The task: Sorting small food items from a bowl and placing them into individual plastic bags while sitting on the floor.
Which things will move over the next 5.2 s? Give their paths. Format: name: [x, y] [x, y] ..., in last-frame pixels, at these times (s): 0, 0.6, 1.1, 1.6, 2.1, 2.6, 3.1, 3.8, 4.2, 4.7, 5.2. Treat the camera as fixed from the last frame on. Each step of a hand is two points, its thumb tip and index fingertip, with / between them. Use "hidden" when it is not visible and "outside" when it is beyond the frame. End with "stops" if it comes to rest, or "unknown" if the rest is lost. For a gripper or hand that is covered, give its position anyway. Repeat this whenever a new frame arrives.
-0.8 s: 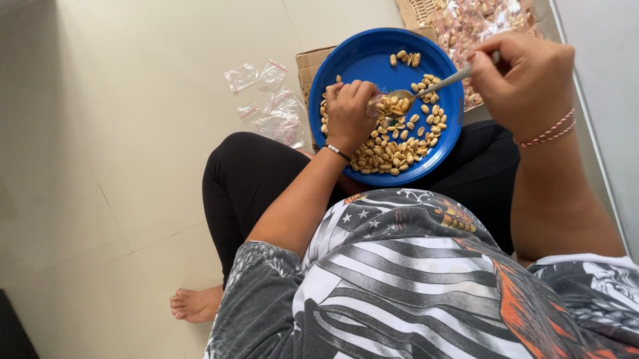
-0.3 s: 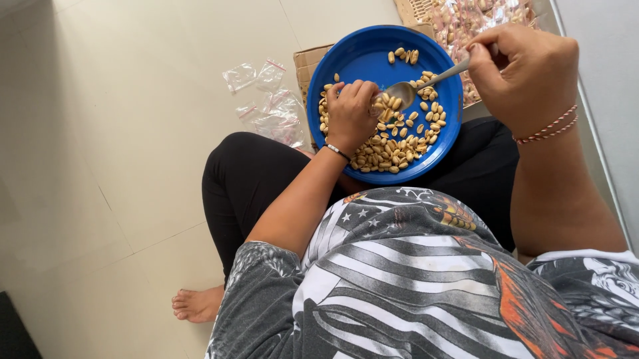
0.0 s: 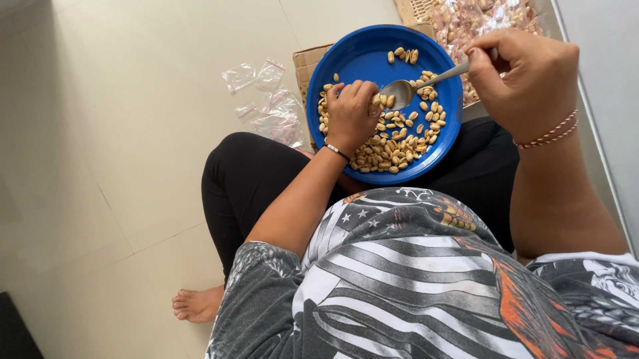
metal spoon: [437, 79] [440, 102] [515, 103] stops
small clear zip bag with peanuts: [378, 104] [367, 102] [387, 111] [419, 99] [422, 104] [417, 102] [415, 101] [412, 104] [412, 104] [413, 105] [412, 99]
left hand: [375, 103]/[376, 93] [381, 103]/[376, 95] [407, 119]/[404, 112] [420, 102]/[419, 88] [423, 95]/[419, 85] [414, 92]/[417, 89] [419, 100]/[413, 90] [416, 97]/[408, 86] [415, 98]/[412, 90] [413, 95]/[413, 92] [407, 89]/[410, 88]
right hand: [477, 48]/[476, 47] [480, 90]/[476, 88] [398, 112]/[400, 107] [433, 88]/[432, 85] [429, 93]/[429, 92] [422, 96]/[424, 91] [425, 91]/[425, 94] [424, 94]/[425, 90] [420, 98]/[421, 98] stops

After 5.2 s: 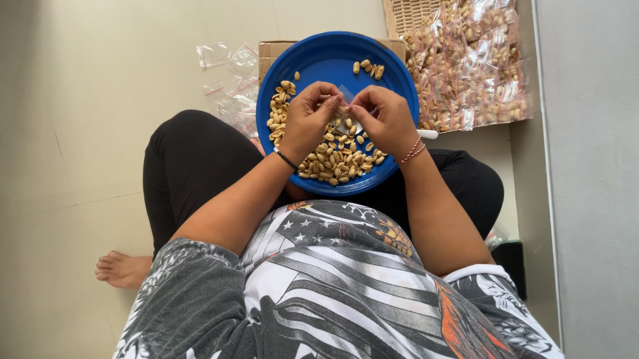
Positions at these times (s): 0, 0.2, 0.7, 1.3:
small clear zip bag with peanuts: [342, 109] [342, 108] [357, 94] [357, 90]
left hand: [339, 97]/[342, 98] [341, 98]/[341, 97] [111, 112]/[114, 124] [134, 259]/[130, 267]
right hand: [352, 107]/[354, 111] [353, 104]/[355, 110] [372, 96]/[373, 94] [371, 92]/[372, 91]

